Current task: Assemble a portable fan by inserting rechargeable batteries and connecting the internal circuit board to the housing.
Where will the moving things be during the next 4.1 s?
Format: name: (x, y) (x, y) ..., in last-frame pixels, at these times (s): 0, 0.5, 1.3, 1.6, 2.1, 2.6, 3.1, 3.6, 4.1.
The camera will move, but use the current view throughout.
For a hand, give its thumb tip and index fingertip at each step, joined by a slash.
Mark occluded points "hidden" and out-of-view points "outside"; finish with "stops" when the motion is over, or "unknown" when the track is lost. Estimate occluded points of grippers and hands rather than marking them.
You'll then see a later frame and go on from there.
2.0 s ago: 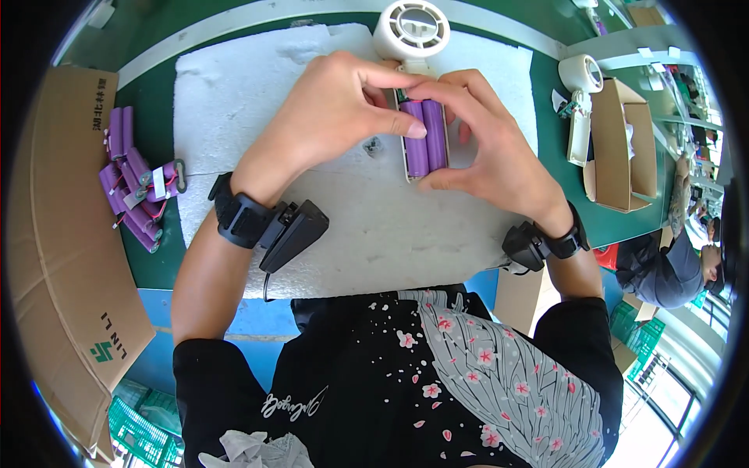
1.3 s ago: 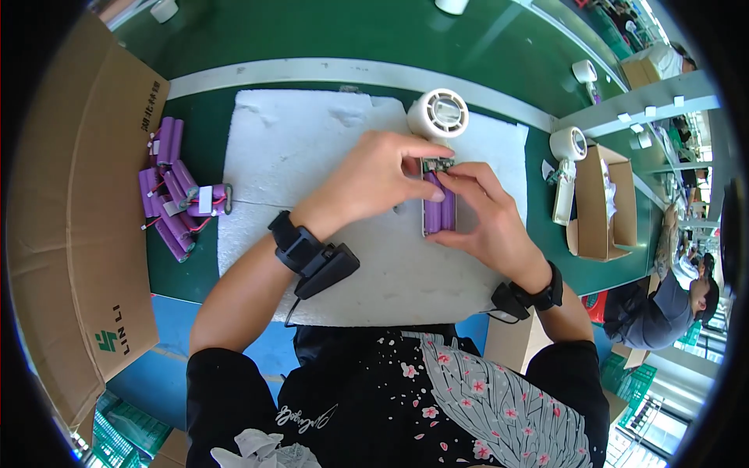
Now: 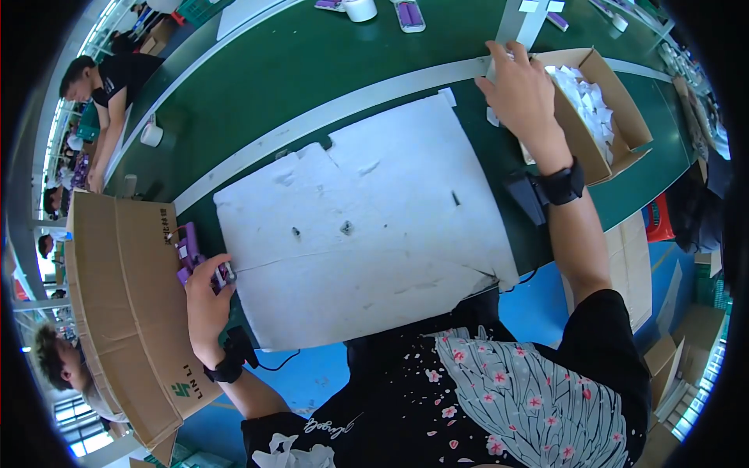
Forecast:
white handheld fan: (497, 82) (505, 102) (389, 184) (397, 197) (380, 172) (380, 168) (379, 166) (375, 167) (375, 179)
purple battery pack: (199, 267) (215, 257) (293, 159) (392, 153) (414, 153) (408, 180) (407, 179) (409, 183) (419, 169)
small green circuit board: hidden hidden (375, 207) (371, 200) (364, 190) (370, 191) (372, 184) (365, 191) (358, 191)
left hand: (227, 291)/(224, 260) (215, 266)/(201, 246) (282, 176)/(278, 150) (389, 168)/(363, 145) (388, 204)/(371, 176) (381, 199)/(375, 185) (374, 199)/(378, 177) (370, 201)/(376, 187) (369, 201)/(370, 187)
right hand: (486, 74)/(488, 44) (498, 78)/(497, 46) (378, 163)/(374, 117) (386, 145)/(372, 130) (398, 175)/(400, 152) (394, 188)/(391, 173) (395, 191)/(392, 177) (400, 194)/(390, 179) (395, 189)/(378, 151)

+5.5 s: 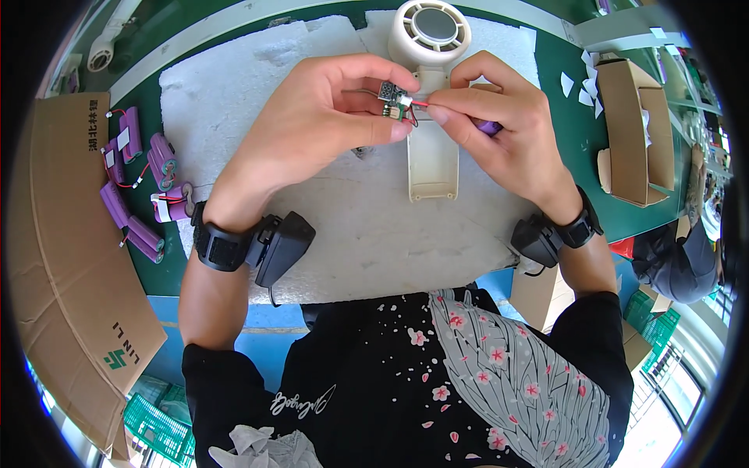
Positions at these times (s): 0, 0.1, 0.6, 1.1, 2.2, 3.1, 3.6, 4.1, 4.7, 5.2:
purple battery pack: (487, 122) (484, 123) (479, 122) (481, 122) (478, 126) (480, 122) (477, 124) (475, 132) (473, 135) (476, 138)
small green circuit board: (396, 101) (395, 97) (402, 87) (407, 85) (419, 84) (434, 88) (439, 94) (432, 88) (431, 88) (427, 98)
left hand: (405, 124)/(410, 93) (402, 127)/(413, 88) (398, 119)/(401, 74) (398, 114)/(404, 79) (398, 109)/(425, 65) (399, 105)/(428, 72) (400, 109)/(427, 88) (409, 111)/(429, 73) (399, 111)/(401, 92) (403, 123)/(394, 122)
right hand: (439, 111)/(432, 100) (436, 117)/(428, 106) (435, 120)/(438, 112) (436, 120)/(440, 115) (440, 127)/(435, 109) (435, 104)/(445, 66) (440, 107)/(433, 69) (441, 97)/(436, 69) (437, 95)/(446, 80) (438, 101)/(444, 84)

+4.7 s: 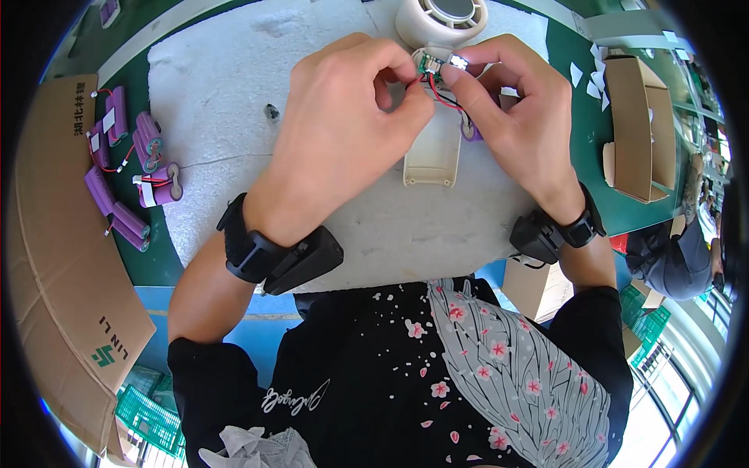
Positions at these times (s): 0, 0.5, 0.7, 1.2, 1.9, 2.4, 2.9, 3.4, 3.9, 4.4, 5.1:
white handheld fan: (437, 73) (437, 73) (437, 73) (438, 74) (431, 70) (442, 76) (425, 55) (417, 55) (421, 55) stops
purple battery pack: (482, 118) (488, 122) (488, 122) (487, 111) (483, 108) (488, 118) (479, 92) (474, 103) (474, 102) (478, 103) (490, 100)
small green circuit board: (440, 67) (435, 77) (435, 79) (434, 79) (426, 78) (432, 94) (414, 71) (408, 68) (410, 67) (412, 68) (423, 70)
left hand: (405, 89)/(408, 70) (409, 102)/(399, 101) (410, 107)/(402, 91) (419, 101)/(424, 53) (412, 99)/(424, 60) (414, 110)/(441, 85) (399, 89)/(430, 60) (391, 86)/(422, 54) (392, 86)/(423, 55) (393, 87)/(423, 57) (408, 86)/(436, 64)
right hand: (447, 74)/(456, 59) (447, 80)/(454, 64) (450, 85)/(451, 69) (446, 85)/(443, 61) (447, 81)/(444, 60) (451, 94)/(464, 81) (448, 86)/(455, 57) (488, 117)/(492, 105) (497, 119)/(499, 111) (496, 123)/(500, 114) (657, 74)/(657, 69)

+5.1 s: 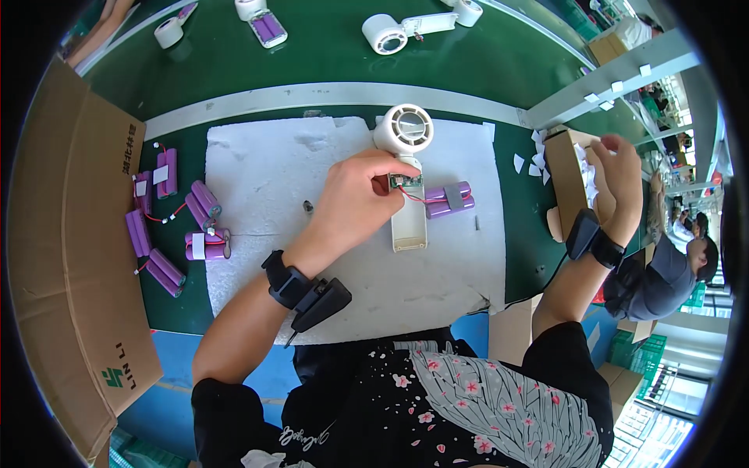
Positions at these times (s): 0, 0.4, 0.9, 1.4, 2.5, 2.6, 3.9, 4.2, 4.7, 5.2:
purple battery pack: (449, 199) (449, 199) (449, 199) (443, 203) (431, 234) (425, 235) (412, 221) stops
white handheld fan: (410, 28) (425, 32) (534, 154) stops
left hand: (395, 192)/(414, 175) (391, 190)/(412, 171) (385, 192)/(406, 170) (383, 187)/(404, 161) (385, 192)/(403, 169) (383, 191)/(401, 169) (383, 188)/(402, 169) (383, 188)/(402, 169) (383, 190)/(400, 170) (390, 204)/(405, 174)
right hand: (587, 133)/(588, 128) (438, 40)/(437, 23) (534, 163)/(539, 145) (437, 221)/(424, 191) (450, 279)/(413, 202) (444, 282)/(410, 203) (420, 251)/(415, 209) (418, 255)/(418, 225) (416, 252)/(431, 235) (419, 253)/(432, 234)

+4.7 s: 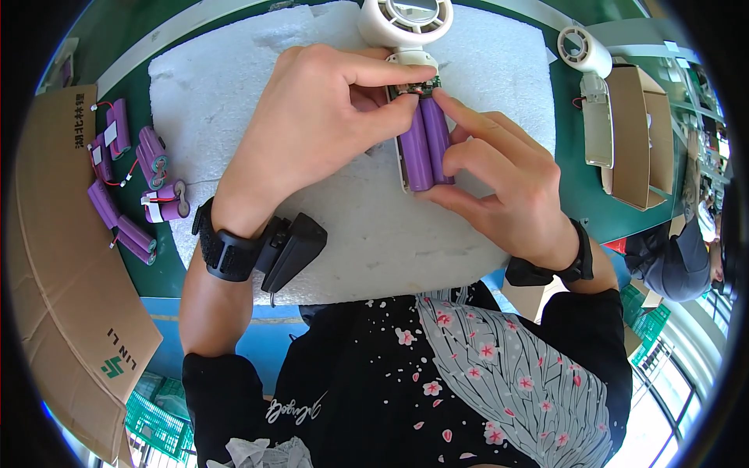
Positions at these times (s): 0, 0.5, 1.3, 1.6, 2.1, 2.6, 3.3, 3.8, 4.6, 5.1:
white handheld fan: (413, 68) (414, 68) (415, 66) (416, 66) (413, 72) (425, 85) outside outside outside hidden
purple battery pack: (425, 143) (427, 144) (426, 141) (425, 139) (419, 137) (431, 151) outside outside hidden hidden
white handheld fan: (593, 88) (593, 88) (593, 88) (593, 88) (593, 88) (593, 88) (593, 88) (580, 66) (454, 79) (429, 83)
purple battery pack: (165, 202) (165, 202) (165, 202) (165, 202) (165, 202) (165, 202) (165, 202) (168, 200) (553, 77) (497, 113)
small green circuit board: hidden hidden hidden hidden hidden hidden hidden hidden (421, 95) (382, 95)
left hand: (389, 100)/(415, 72) (400, 119)/(422, 77) (414, 128)/(422, 80) (414, 125)/(424, 78) (411, 123)/(420, 75) (417, 132)/(430, 83) (322, 43)/outside (173, 179)/(171, 170) (424, 55)/(414, 29) (381, 112)/(401, 90)
right hand: (434, 186)/(457, 167) (439, 188)/(459, 167) (441, 179)/(469, 153) (434, 178)/(449, 133) (425, 173)/(420, 98) (438, 134)/(439, 109) (520, 11)/outside (587, 90)/(602, 43) (495, 61)/(496, 52) (441, 103)/(467, 92)

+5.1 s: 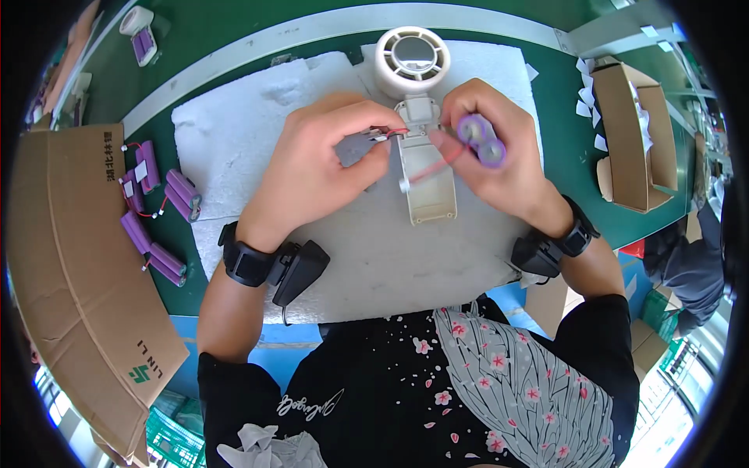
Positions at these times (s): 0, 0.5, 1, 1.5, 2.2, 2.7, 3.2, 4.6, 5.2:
purple battery pack: (481, 140) (456, 161) (444, 171) (443, 173) (477, 146) (476, 151) (468, 158) (470, 155) (468, 145)
small green circuit board: (378, 135) (384, 138) (392, 151) (388, 141) (382, 141) (374, 127) (374, 135) (407, 132) (420, 131)
left hand: (381, 149)/(395, 128) (385, 155)/(401, 131) (377, 153)/(395, 137) (402, 154)/(406, 141) (389, 159)/(392, 149) (403, 137)/(402, 131) (398, 142)/(403, 129) (385, 152)/(417, 110) (394, 149)/(407, 121)
right hand: (433, 135)/(454, 123) (420, 148)/(435, 141) (419, 159)/(424, 147) (421, 161)/(422, 148) (430, 142)/(430, 118) (426, 145)/(423, 132) (421, 148)/(415, 134) (427, 157)/(426, 133) (420, 144)/(429, 110)

